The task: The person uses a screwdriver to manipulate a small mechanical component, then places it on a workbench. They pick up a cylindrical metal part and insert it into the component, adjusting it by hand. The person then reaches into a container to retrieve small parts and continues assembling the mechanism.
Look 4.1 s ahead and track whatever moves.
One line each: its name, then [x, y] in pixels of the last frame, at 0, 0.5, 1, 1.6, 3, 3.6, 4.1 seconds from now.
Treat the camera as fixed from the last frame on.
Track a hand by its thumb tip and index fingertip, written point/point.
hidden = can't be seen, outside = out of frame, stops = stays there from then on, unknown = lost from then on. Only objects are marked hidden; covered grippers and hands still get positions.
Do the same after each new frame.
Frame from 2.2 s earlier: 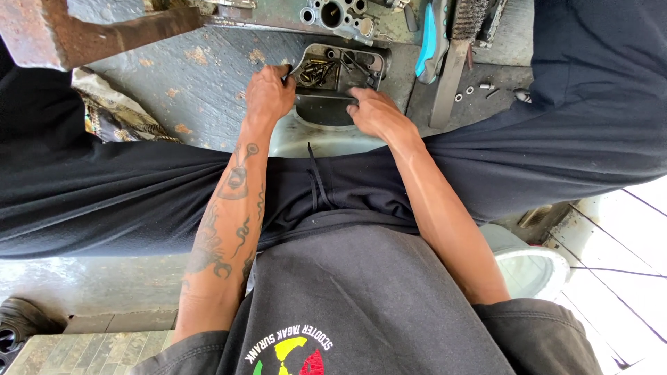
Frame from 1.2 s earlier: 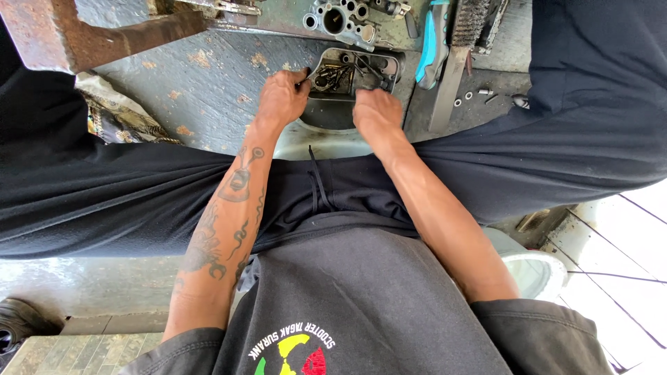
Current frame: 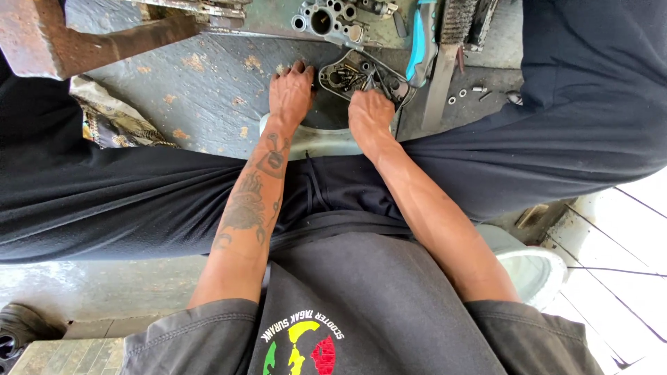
left hand: [311, 91]/[310, 75] [281, 85]/[283, 75] [276, 94]/[265, 80] [314, 92]/[303, 75] [304, 67]/[304, 64] [301, 64]/[307, 61] [310, 68]/[310, 63]
right hand: [360, 110]/[360, 112] [363, 108]/[361, 110] [364, 112]/[362, 110] [348, 105]/[359, 107] [330, 71]/[339, 78] [346, 91]/[354, 78] [349, 109]/[345, 94]

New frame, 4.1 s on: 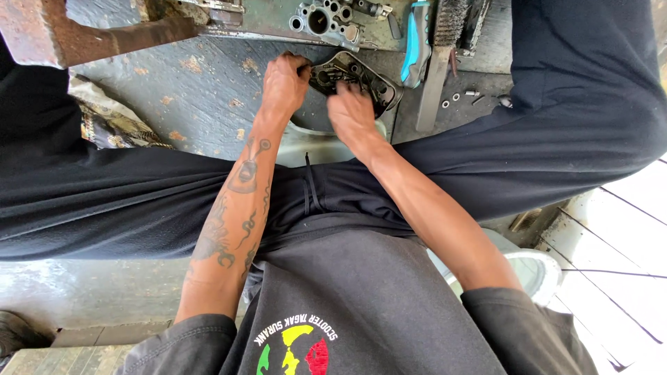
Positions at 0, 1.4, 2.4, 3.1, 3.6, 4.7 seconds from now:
small metal parts tray: [354, 81] [341, 79] [337, 80] [337, 81] [337, 82] [336, 74]
small brass-toned screw: hidden [300, 79] [300, 79] [304, 80] hidden [327, 73]
left hand: [308, 67]/[309, 63] [293, 63]/[303, 63] [289, 70]/[308, 65] [302, 80]/[312, 69] [308, 80]/[310, 73] [331, 79]/[324, 71]
right hand: [347, 109]/[342, 95] [348, 86]/[334, 77] [338, 87]/[336, 89] [332, 86]/[333, 82] [331, 93]/[325, 69] [356, 91]/[361, 75]

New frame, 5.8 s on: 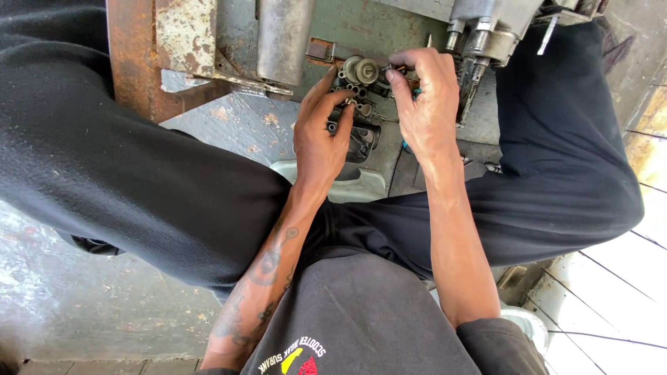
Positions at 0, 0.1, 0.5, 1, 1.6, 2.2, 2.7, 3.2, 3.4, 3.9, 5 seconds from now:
small brass-toned screw: [349, 101] [348, 101] [349, 101] [350, 102] [343, 98] [328, 89] stops
left hand: [351, 107]/[349, 93] [351, 107]/[350, 94] [351, 106]/[350, 94] [350, 108]/[349, 93] [345, 101]/[348, 91] [333, 90]/[330, 77] stops

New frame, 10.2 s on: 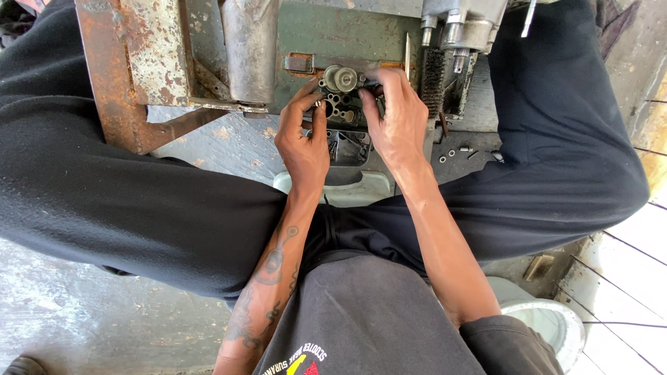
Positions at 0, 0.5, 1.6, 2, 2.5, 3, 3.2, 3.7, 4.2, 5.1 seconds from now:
small brass-toned screw: [319, 103] [319, 104] [317, 101] [311, 78] [307, 79] [306, 79] [305, 82] stops
left hand: [322, 105]/[320, 94] [322, 105]/[319, 95] [319, 114]/[313, 95] [322, 103]/[298, 80] [319, 103]/[299, 80] [321, 105]/[301, 80] [320, 106]/[301, 80] [321, 106]/[301, 81] [330, 112]/[303, 81] [330, 116]/[305, 83]
right hand: [363, 92]/[374, 73] [363, 90]/[371, 65] [321, 113]/[323, 99] [319, 85]/[318, 74] [316, 85]/[315, 73] [314, 86]/[314, 73] [312, 89]/[316, 75] [313, 89]/[315, 72] [315, 88]/[318, 70] [316, 95]/[318, 70]

